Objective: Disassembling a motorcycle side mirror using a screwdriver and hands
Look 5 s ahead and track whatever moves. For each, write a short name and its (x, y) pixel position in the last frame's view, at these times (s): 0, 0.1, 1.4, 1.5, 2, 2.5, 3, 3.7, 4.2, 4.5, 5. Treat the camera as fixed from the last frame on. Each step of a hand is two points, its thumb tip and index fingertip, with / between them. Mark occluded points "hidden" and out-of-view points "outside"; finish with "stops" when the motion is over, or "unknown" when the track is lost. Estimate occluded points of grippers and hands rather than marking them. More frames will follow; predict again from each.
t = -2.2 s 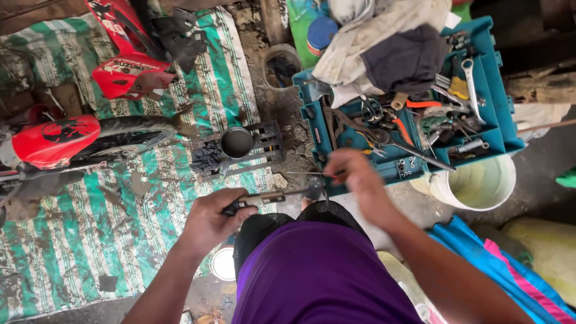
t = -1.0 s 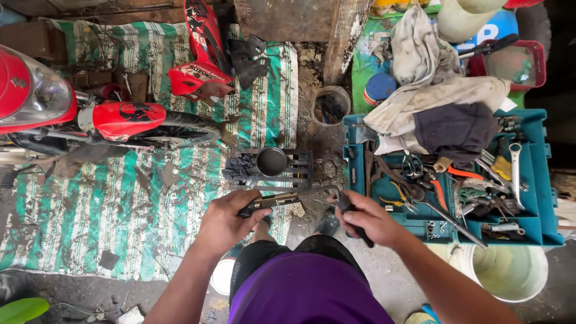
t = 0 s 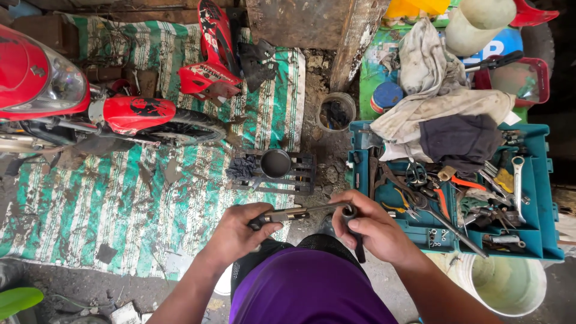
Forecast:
black motorcycle side mirror with metal stem: (263, 219) (265, 223) (250, 236) (247, 243) (251, 261) (259, 253) (266, 254) (306, 211) (317, 208) (318, 214) (287, 223)
dark L-shaped hex key: (328, 206) (331, 212) (317, 226) (315, 232) (304, 245) (309, 235) (331, 248) (370, 227) (386, 215) (376, 239) (348, 232)
dark metal socket tube: (355, 234) (356, 238) (348, 259) (348, 262) (316, 223) (330, 230) (362, 238) (406, 248) (421, 199) hidden hidden
left hand: (280, 227)/(276, 215) (282, 233)/(279, 222) (262, 240)/(257, 226) (262, 246)/(257, 230) (263, 264)/(261, 250) (263, 258)/(264, 241) (269, 260)/(279, 256) (311, 221)/(319, 206) (329, 220)/(326, 201) (331, 223)/(329, 206) (304, 235)/(299, 220)
right hand: (350, 224)/(331, 203) (346, 225)/(329, 209) (332, 239)/(314, 224) (330, 239)/(310, 229) (314, 235)/(302, 240) (317, 232)/(325, 228) (342, 244)/(349, 258) (386, 264)/(387, 220) (410, 214)/(411, 209) (385, 236)/(372, 242) (350, 238)/(366, 240)

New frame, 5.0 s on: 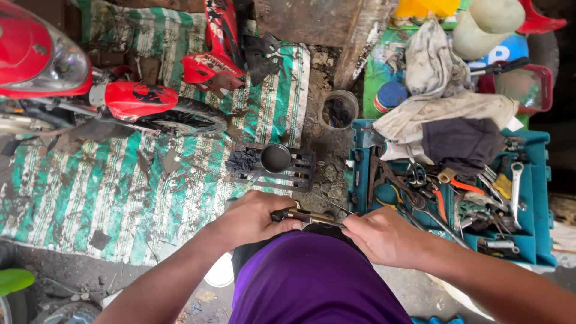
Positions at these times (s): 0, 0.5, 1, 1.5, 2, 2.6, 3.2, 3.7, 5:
black motorcycle side mirror with metal stem: (284, 214) (276, 230) (274, 259) (262, 235) (248, 229) (141, 174) (102, 94) (100, 73) (57, 71)
dark L-shaped hex key: (344, 226) (342, 245) (344, 276) (321, 252) (329, 235) (207, 220) (183, 176) (182, 177) (163, 164)
left hand: (300, 226)/(295, 212) (277, 236)/(272, 218) (285, 270)/(281, 248) (277, 253)/(275, 248) (265, 239)/(262, 221) (102, 208)/(130, 132) (111, 93)/(111, 97) (110, 74)/(110, 80) (63, 76)/(76, 91)
right hand: (345, 232)/(361, 234) (352, 234)/(344, 254) (347, 278)/(349, 280) (341, 267)/(331, 258) (328, 245)/(311, 227) (193, 221)/(197, 224) (180, 174)/(187, 156) (172, 179)/(175, 159) (161, 187)/(152, 188)

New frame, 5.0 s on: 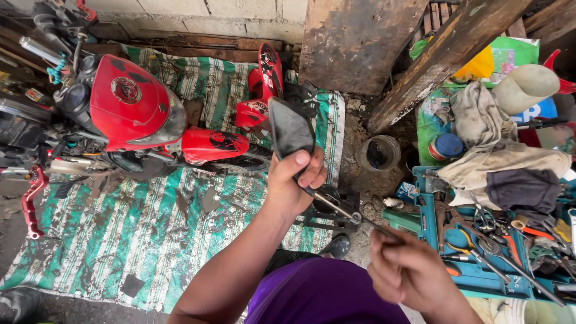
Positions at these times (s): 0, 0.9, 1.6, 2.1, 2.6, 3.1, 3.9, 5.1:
black motorcycle side mirror with metal stem: (295, 151) (273, 157) (260, 165) (268, 157) (248, 158) (245, 151) (231, 165) (242, 159)
dark L-shaped hex key: (383, 231) (341, 238) (340, 234) (328, 223) (337, 231) (338, 230) (333, 236) (338, 231)
left hand: (307, 156)/(303, 166) (282, 156)/(275, 160) (269, 172)/(272, 169) (275, 147)/(271, 151) (256, 157)/(257, 160) (248, 146)/(247, 152) (245, 177)/(253, 163) (249, 158)/(246, 159)
right hand: (387, 253)/(373, 253) (351, 244)/(333, 244) (351, 234)/(335, 226) (335, 234)/(328, 219) (340, 246)/(324, 228) (345, 242)/(335, 223) (340, 241)/(333, 221) (347, 237)/(332, 243)

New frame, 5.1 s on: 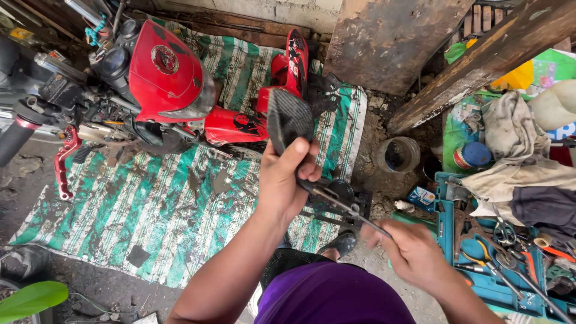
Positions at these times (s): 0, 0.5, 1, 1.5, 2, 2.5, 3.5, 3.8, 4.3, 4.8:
black motorcycle side mirror with metal stem: (293, 142) (278, 142) (295, 139) (312, 153) (253, 143) (227, 150) (251, 153) (251, 151) (246, 146) (242, 139)
dark L-shaped hex key: (375, 227) (367, 215) (386, 222) (400, 220) (352, 224) (336, 222) (332, 221) (308, 215) (306, 209) (308, 199)
left hand: (302, 141)/(296, 142) (291, 146)/(285, 146) (309, 146)/(301, 146) (328, 150)/(316, 155) (267, 142)/(261, 143) (238, 155)/(240, 152) (264, 163)/(248, 161) (270, 161)/(256, 151) (268, 154)/(254, 146) (259, 144)/(248, 139)
right hand: (384, 234)/(367, 239) (383, 219)/(367, 204) (396, 232)/(376, 214) (408, 238)/(389, 204) (360, 230)/(346, 221) (363, 220)/(323, 199) (301, 236)/(320, 214) (306, 216)/(300, 213) (284, 215)/(294, 196) (292, 211)/(292, 198)

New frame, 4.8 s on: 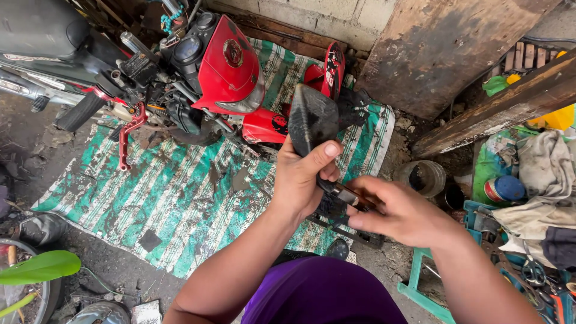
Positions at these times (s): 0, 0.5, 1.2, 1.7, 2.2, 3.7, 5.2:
black motorcycle side mirror with metal stem: (315, 139) (309, 138) (299, 132) (292, 128) (329, 203) (281, 136) (313, 118)
dark L-shaped hex key: (369, 205) (382, 203) (375, 202) (377, 192) (372, 177) hidden (382, 212)
left hand: (337, 146)/(323, 140) (333, 141)/(318, 136) (321, 134)/(307, 129) (315, 130)/(300, 124) (334, 219)/(334, 206) (290, 123)/(291, 129) (325, 118)/(317, 122)
right hand: (353, 215)/(350, 202) (364, 207)/(370, 192) (385, 179)/(355, 204) (362, 193)/(351, 184) (376, 166)/(367, 156) (369, 186)/(360, 185) (368, 199)/(368, 197)

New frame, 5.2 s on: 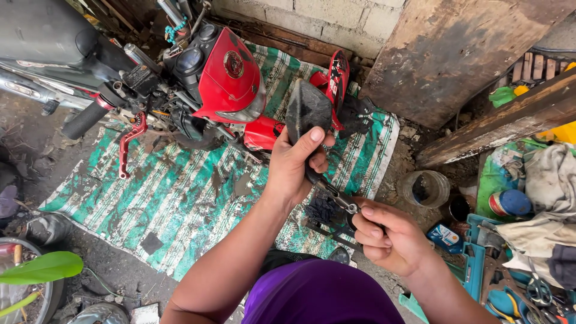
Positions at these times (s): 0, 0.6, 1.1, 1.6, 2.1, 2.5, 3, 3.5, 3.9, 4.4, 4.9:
black motorcycle side mirror with metal stem: (309, 131) (305, 133) (303, 138) (291, 133) (298, 138) (296, 136) (286, 142) (295, 149) (295, 146) (305, 146) (300, 152)
dark L-shaped hex key: (378, 226) (373, 227) (361, 223) (357, 218) (377, 227) (373, 231) (380, 225) (353, 228) (393, 222) (389, 229) (382, 251)
left hand: (321, 131)/(313, 134) (315, 133)/(310, 135) (313, 128)/(315, 132) (299, 136)/(299, 137) (304, 136)/(310, 135) (304, 133)/(303, 139) (298, 148)/(305, 145) (309, 154)/(305, 154) (315, 156)/(312, 154) (326, 158)/(324, 154) (312, 167)/(315, 163)
right hand: (365, 212)/(364, 210) (364, 215)/(351, 205) (352, 221)/(354, 190) (363, 219)/(350, 210) (370, 238)/(350, 197) (365, 243)/(355, 197) (406, 216)/(366, 184) (351, 242)/(339, 227) (423, 262)/(358, 209) (379, 247)/(358, 203) (390, 253)/(336, 228)

